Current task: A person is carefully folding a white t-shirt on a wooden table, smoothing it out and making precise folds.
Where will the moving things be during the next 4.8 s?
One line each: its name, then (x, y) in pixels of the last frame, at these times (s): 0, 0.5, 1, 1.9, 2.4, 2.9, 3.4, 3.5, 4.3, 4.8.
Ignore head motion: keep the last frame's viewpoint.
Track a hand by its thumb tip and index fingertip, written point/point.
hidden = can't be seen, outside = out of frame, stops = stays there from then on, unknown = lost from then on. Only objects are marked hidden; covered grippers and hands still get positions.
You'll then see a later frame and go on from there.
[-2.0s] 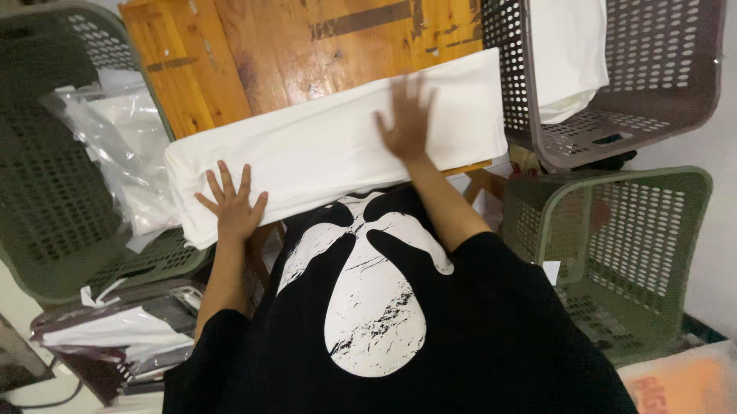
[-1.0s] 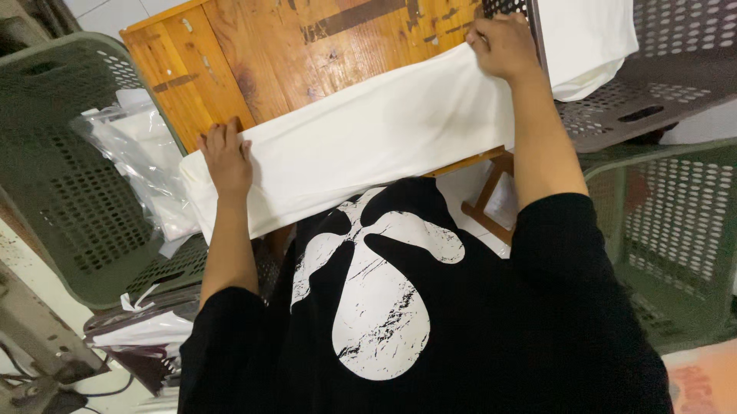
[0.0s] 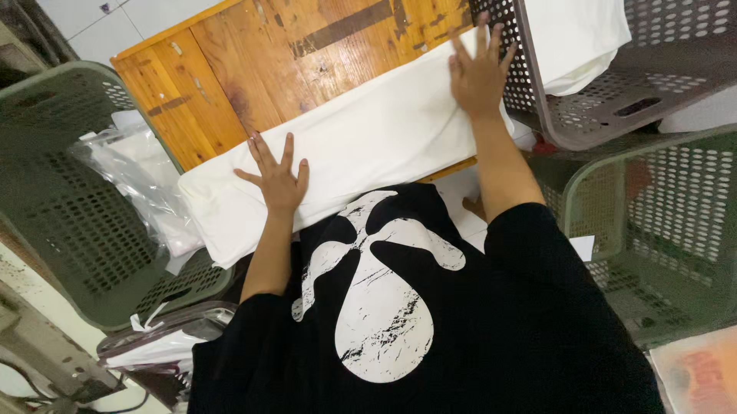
white t-shirt: (351, 146) (350, 149) (340, 164) (288, 167) (280, 166) (283, 157) (274, 142) (269, 142) (301, 163) (309, 168)
left hand: (303, 161)/(291, 134) (305, 162)/(294, 136) (316, 179)/(303, 148) (335, 146)/(317, 119) (182, 178)/(156, 167) (166, 154)/(178, 134) (154, 125)/(152, 119) (152, 120)/(146, 119) (250, 217)/(213, 214) (244, 217)/(227, 222)
right hand: (452, 56)/(453, 27) (483, 92)/(494, 113) (507, 108)/(518, 121) (430, 114)/(430, 80) (383, 121)/(378, 91) (385, 116)/(380, 84) (367, 105)/(363, 74) (355, 110)/(350, 83) (380, 176)/(357, 162) (451, 148)/(438, 136)

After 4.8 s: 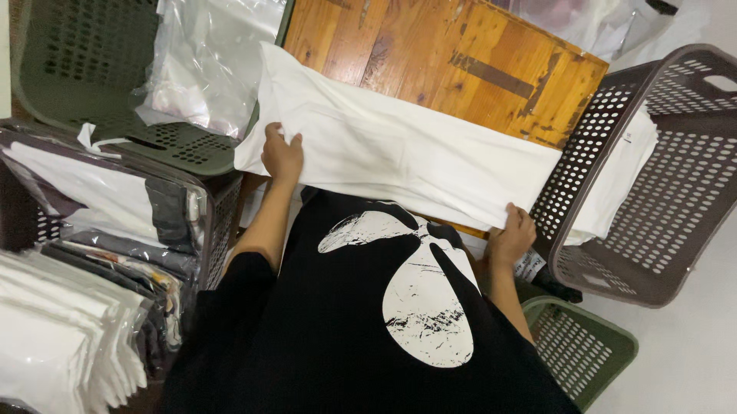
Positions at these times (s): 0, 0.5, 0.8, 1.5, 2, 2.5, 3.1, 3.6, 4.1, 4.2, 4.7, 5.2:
white t-shirt: (397, 147) (426, 126) (409, 122) (398, 126) (389, 128) (382, 128) (379, 121) (393, 124) (406, 141) (413, 138) (433, 139) (413, 142)
left hand: (299, 136)/(280, 127) (306, 23)/(303, 32) (302, 45)/(295, 58) (309, 13)/(306, 26) (282, 86)/(280, 90) (293, 88)/(278, 66) (311, 52)/(277, 21) (319, 49)/(290, 18) (343, 97)/(339, 65) (336, 93)/(332, 62) (331, 92)/(329, 61) (322, 92)/(319, 60)
right hand: (510, 219)/(507, 204) (611, 141)/(612, 119) (577, 158)/(573, 132) (547, 172)/(543, 144) (533, 200)/(526, 173) (498, 208)/(501, 183) (505, 223)/(505, 186) (503, 208)/(530, 184) (544, 197)/(551, 186) (550, 207)/(557, 194) (607, 197)/(627, 176) (531, 238)/(539, 213)

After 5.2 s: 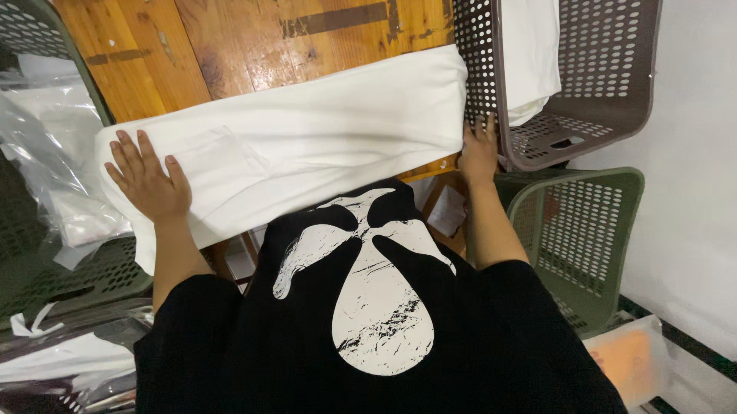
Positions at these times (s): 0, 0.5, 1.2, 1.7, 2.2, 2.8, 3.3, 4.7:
white t-shirt: (294, 140) (283, 142) (277, 134) (286, 148) (291, 136) (300, 137) (298, 139) (287, 149)
left hand: (168, 158)/(139, 132) (214, 145)/(186, 122) (133, 129)/(100, 106) (346, 186)/(348, 163) (350, 187)/(355, 164) (348, 176)/(341, 152) (278, 101)/(254, 76) (347, 159)/(339, 132)
right hand: (473, 147)/(467, 119) (436, 62)/(434, 44) (410, 96)/(423, 69) (430, 88)/(440, 102) (445, 35)/(448, 37) (453, 87)/(477, 64) (401, 168)/(395, 140) (427, 146)/(431, 135)

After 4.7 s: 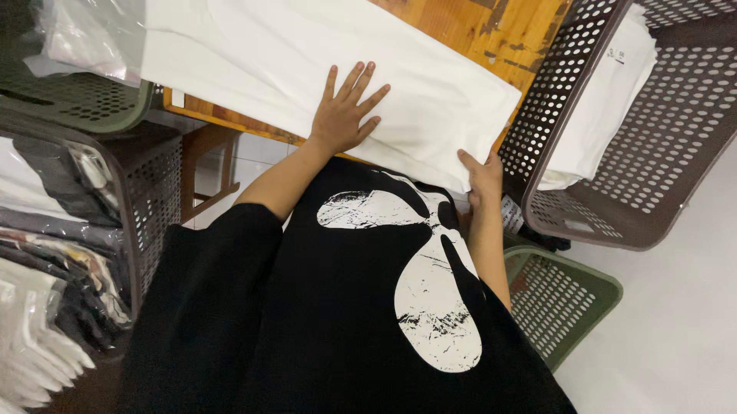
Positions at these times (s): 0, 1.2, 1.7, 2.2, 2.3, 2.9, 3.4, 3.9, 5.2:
white t-shirt: (328, 75) (318, 63) (314, 56) (313, 53) (310, 49) (313, 59) (317, 61) (316, 67) (386, 77)
left hand: (382, 116)/(390, 85) (390, 86)/(396, 66) (369, 79)/(371, 53) (345, 69)/(343, 51) (334, 70)/(323, 45) (323, 86)/(307, 66) (331, 96)/(323, 78) (365, 99)/(361, 60) (421, 106)/(430, 89)
right hand: (461, 153)/(468, 147) (415, 122)/(425, 96) (426, 136)/(450, 109) (419, 138)/(435, 109) (417, 138)/(431, 109) (420, 136)/(433, 108) (412, 140)/(431, 106) (443, 139)/(486, 121) (486, 114)/(496, 85)

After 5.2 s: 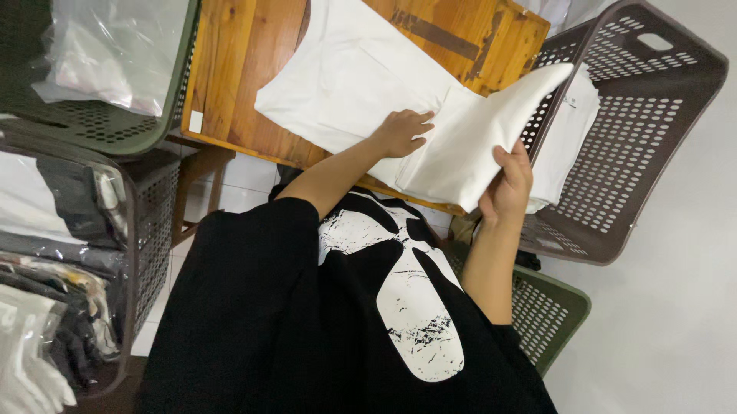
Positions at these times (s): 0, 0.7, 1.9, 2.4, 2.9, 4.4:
white t-shirt: (403, 115) (353, 62) (347, 68) (349, 64) (351, 67) (359, 69)
left hand: (427, 140)/(434, 126) (313, 43)/(331, 9) (284, 57)/(267, 11) (331, 37)/outside (334, 44)/outside (299, 93)/(302, 60)
right hand: (497, 148)/(504, 125) (309, 79)/(319, 43) (366, 110)/(392, 89) (375, 65)/(411, 45) (385, 62)/(429, 45) (383, 121)/(406, 99)

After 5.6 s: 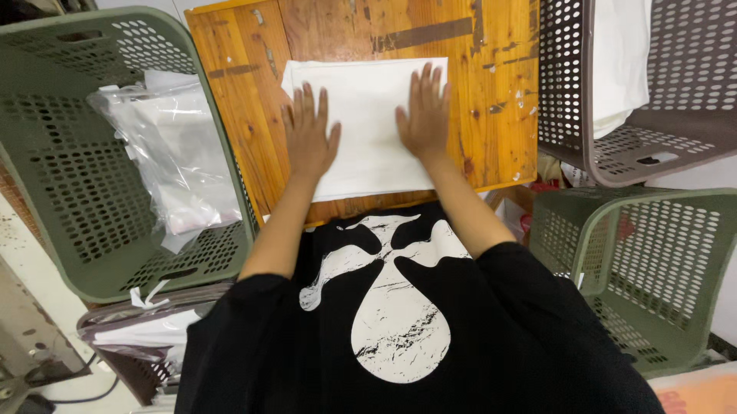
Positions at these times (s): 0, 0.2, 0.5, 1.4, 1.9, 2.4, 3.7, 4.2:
white t-shirt: (368, 127) (369, 136) (372, 138) (373, 147) (375, 145) (375, 151) (366, 186) (403, 185)
left hand: (341, 127)/(326, 94) (346, 151)/(325, 120) (339, 157)/(321, 128) (352, 193)/(339, 163) (344, 190)/(330, 164) (318, 196)/(297, 173) (330, 185)/(304, 169) (321, 190)/(287, 172)
right hand: (396, 110)/(412, 75) (389, 140)/(400, 106) (434, 147)/(457, 123) (439, 175)/(456, 149) (388, 158)/(382, 127) (400, 176)/(396, 148) (381, 225)/(359, 219) (461, 171)/(454, 147)

